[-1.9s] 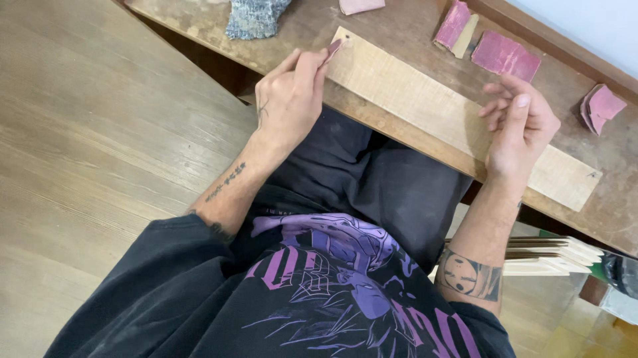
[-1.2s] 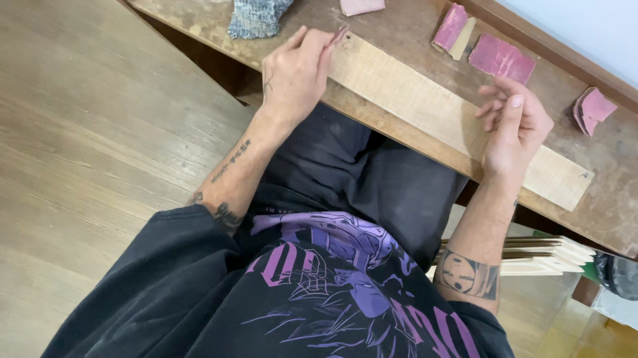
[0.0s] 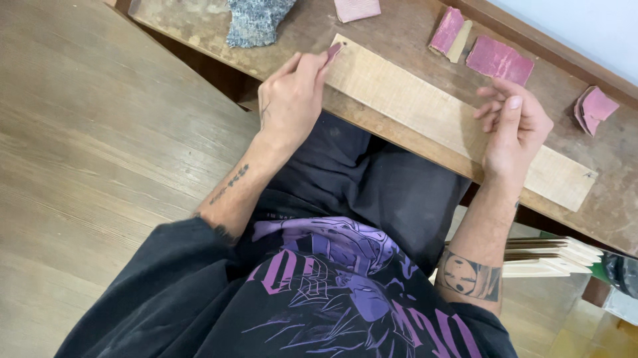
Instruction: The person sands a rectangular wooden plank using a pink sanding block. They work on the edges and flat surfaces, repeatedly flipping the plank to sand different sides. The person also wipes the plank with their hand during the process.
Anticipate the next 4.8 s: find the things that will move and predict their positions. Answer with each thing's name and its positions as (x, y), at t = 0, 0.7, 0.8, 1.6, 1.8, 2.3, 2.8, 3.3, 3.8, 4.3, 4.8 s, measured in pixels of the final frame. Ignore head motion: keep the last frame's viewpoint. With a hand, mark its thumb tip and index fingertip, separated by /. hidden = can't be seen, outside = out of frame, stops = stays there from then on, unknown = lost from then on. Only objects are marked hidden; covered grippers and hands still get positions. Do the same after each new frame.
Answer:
light wooden plank: (459, 123) (458, 124) (459, 123) (455, 126) (459, 126) (463, 126) (461, 127) (462, 127) (462, 127) (464, 127) (476, 122)
folded pink sandpaper: (332, 52) (329, 60) (340, 34) (326, 70) (340, 35) (347, 28) (347, 27) (343, 31) (342, 40) (339, 45) (462, 142)
left hand: (331, 60)/(325, 63) (332, 66)/(319, 72) (332, 49)/(327, 54) (316, 76)/(311, 76) (333, 43)/(323, 51) (338, 37)/(327, 45) (340, 32)/(325, 41) (331, 39)/(321, 46) (333, 48)/(324, 57) (330, 57)/(319, 64) (446, 140)/(453, 138)
right hand: (516, 95)/(494, 81) (512, 95)/(492, 82) (512, 96)/(492, 84) (509, 100)/(490, 87) (510, 100)/(490, 86) (512, 100)/(491, 85) (512, 100)/(492, 85) (512, 100)/(491, 87) (511, 99)/(492, 84) (509, 99)/(490, 86) (456, 173)/(493, 127)

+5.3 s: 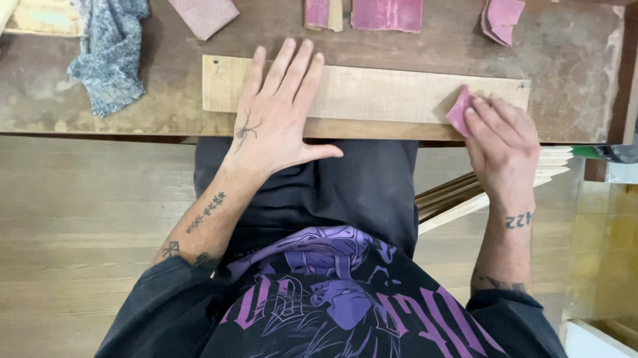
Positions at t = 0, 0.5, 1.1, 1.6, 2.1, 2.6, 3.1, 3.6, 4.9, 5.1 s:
light wooden plank: (367, 94) (365, 89) (366, 90) (362, 93) (365, 91) (370, 87) (369, 88) (367, 89) (368, 91) (376, 83)
folded pink sandpaper: (462, 111) (350, 94) (353, 87) (452, 104) (485, 113) (367, 101) (336, 109) (374, 99) (464, 90) (343, 95)
left hand: (342, 150)/(320, 50) (321, 129)/(315, 53) (316, 134)/(317, 54) (319, 135)/(316, 56) (324, 126)/(319, 53) (319, 132)/(320, 53) (323, 118)/(321, 54) (322, 116)/(322, 48) (325, 127)/(317, 51) (319, 123)/(318, 51)
right hand: (459, 114)/(465, 111) (358, 114)/(352, 100) (352, 111)/(347, 93) (449, 109)/(444, 99) (480, 124)/(473, 109) (380, 115)/(369, 101) (356, 117)/(346, 103) (388, 111)/(379, 94) (459, 99)/(466, 90) (364, 114)/(351, 97)

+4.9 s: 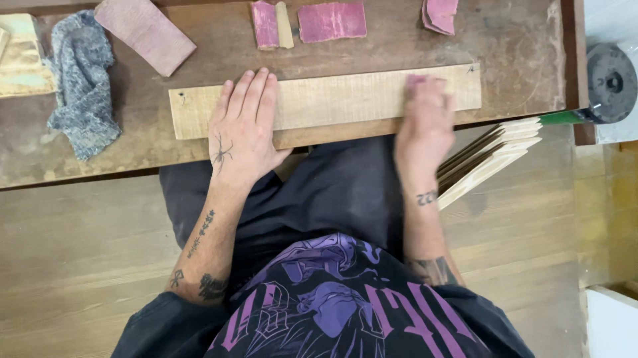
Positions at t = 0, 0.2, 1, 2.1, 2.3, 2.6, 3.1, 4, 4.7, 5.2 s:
folded pink sandpaper: (418, 85) (304, 107) (444, 69) (435, 60) (373, 73) (383, 79) (318, 110) (356, 102) (478, 92) (459, 92)
right hand: (414, 93)/(420, 84) (326, 122)/(312, 108) (436, 84)/(436, 66) (426, 79)/(422, 60) (374, 88)/(367, 72) (384, 98)/(375, 82) (334, 128)/(320, 110) (366, 117)/(364, 100) (463, 108)/(467, 92) (447, 109)/(447, 89)

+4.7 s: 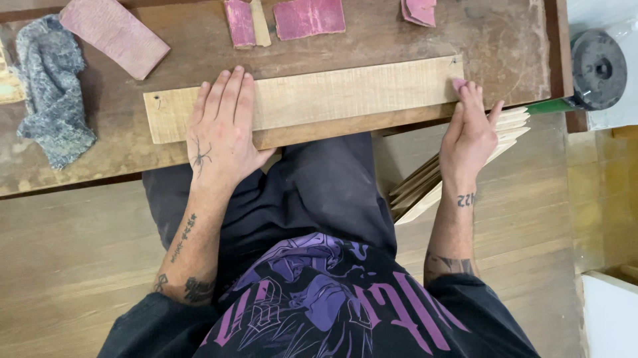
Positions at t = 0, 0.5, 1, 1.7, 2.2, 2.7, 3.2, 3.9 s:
light wooden plank: (308, 98) (306, 97) (304, 98) (305, 86) (309, 73) stops
folded pink sandpaper: (460, 87) (441, 87) (420, 86) (402, 78) (382, 57) (395, 59) (368, 58) (438, 59)
left hand: (275, 138)/(249, 76) (278, 137)/(248, 74) (295, 143)/(252, 78) (274, 106)/(244, 93) (280, 88)/(234, 88) stops
right hand: (446, 104)/(448, 88) (430, 106)/(429, 85) (408, 100)/(408, 84) (402, 91)/(402, 74) (382, 74)/(382, 57) (383, 73)/(395, 51) (373, 71)/(381, 45) (428, 69)/(450, 51)

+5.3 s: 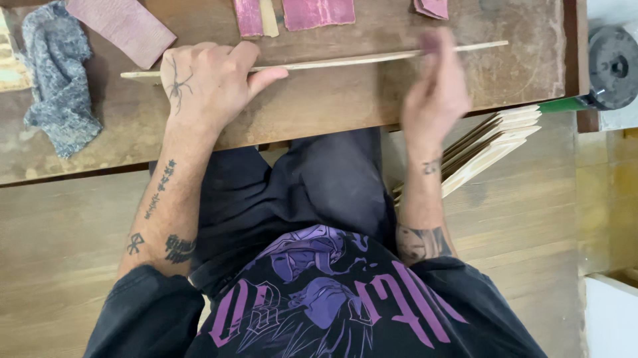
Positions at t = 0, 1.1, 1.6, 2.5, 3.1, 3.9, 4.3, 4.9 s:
folded pink sandpaper: (430, 43) (444, 52) (459, 47) (372, 53) (400, 55) (368, 42) (367, 48) (344, 40)
left hand: (287, 73)/(236, 77) (289, 73)/(237, 76) (290, 78)/(235, 80) (290, 79)/(237, 79) (287, 74)/(233, 78) (290, 77)/(235, 80) (288, 69)/(234, 72) (282, 73)/(241, 60)
right hand: (423, 59)/(430, 36) (435, 64)/(445, 42) (443, 56)/(450, 38) (374, 62)/(369, 45) (407, 78)/(396, 48) (377, 59)/(372, 34) (373, 65)/(371, 37) (348, 61)/(351, 32)

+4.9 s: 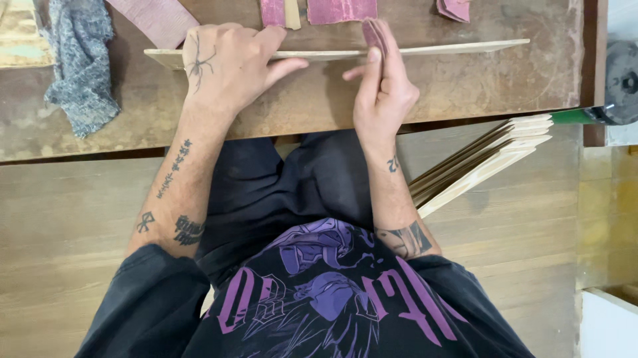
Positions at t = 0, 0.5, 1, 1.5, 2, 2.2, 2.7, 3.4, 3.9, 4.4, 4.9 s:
light wooden plank: (337, 55) (342, 58) (336, 59) (335, 65) (332, 65) (332, 64) (333, 63) (334, 65) (334, 65) (329, 66) (333, 50)
folded pink sandpaper: (373, 35) (340, 53) (317, 49) (297, 53) (307, 69) (321, 51) (360, 69) (403, 55) (449, 66) (498, 40) (435, 39)
left hand: (305, 66)/(265, 51) (309, 65)/(260, 64) (312, 66)/(257, 67) (310, 72)/(259, 77) (310, 71)/(260, 75) (315, 72)/(261, 74) (314, 70)/(259, 75) (311, 77)/(259, 81) (310, 75)/(256, 79) (307, 81)/(252, 79) (300, 63)/(249, 51)
right hand: (375, 57)/(380, 28) (343, 67)/(344, 39) (325, 62)/(318, 39) (307, 65)/(298, 45) (315, 77)/(306, 56) (332, 71)/(327, 50) (367, 73)/(365, 56) (410, 66)/(405, 50) (458, 69)/(455, 53) (500, 59)/(502, 42) (438, 53)/(449, 20)

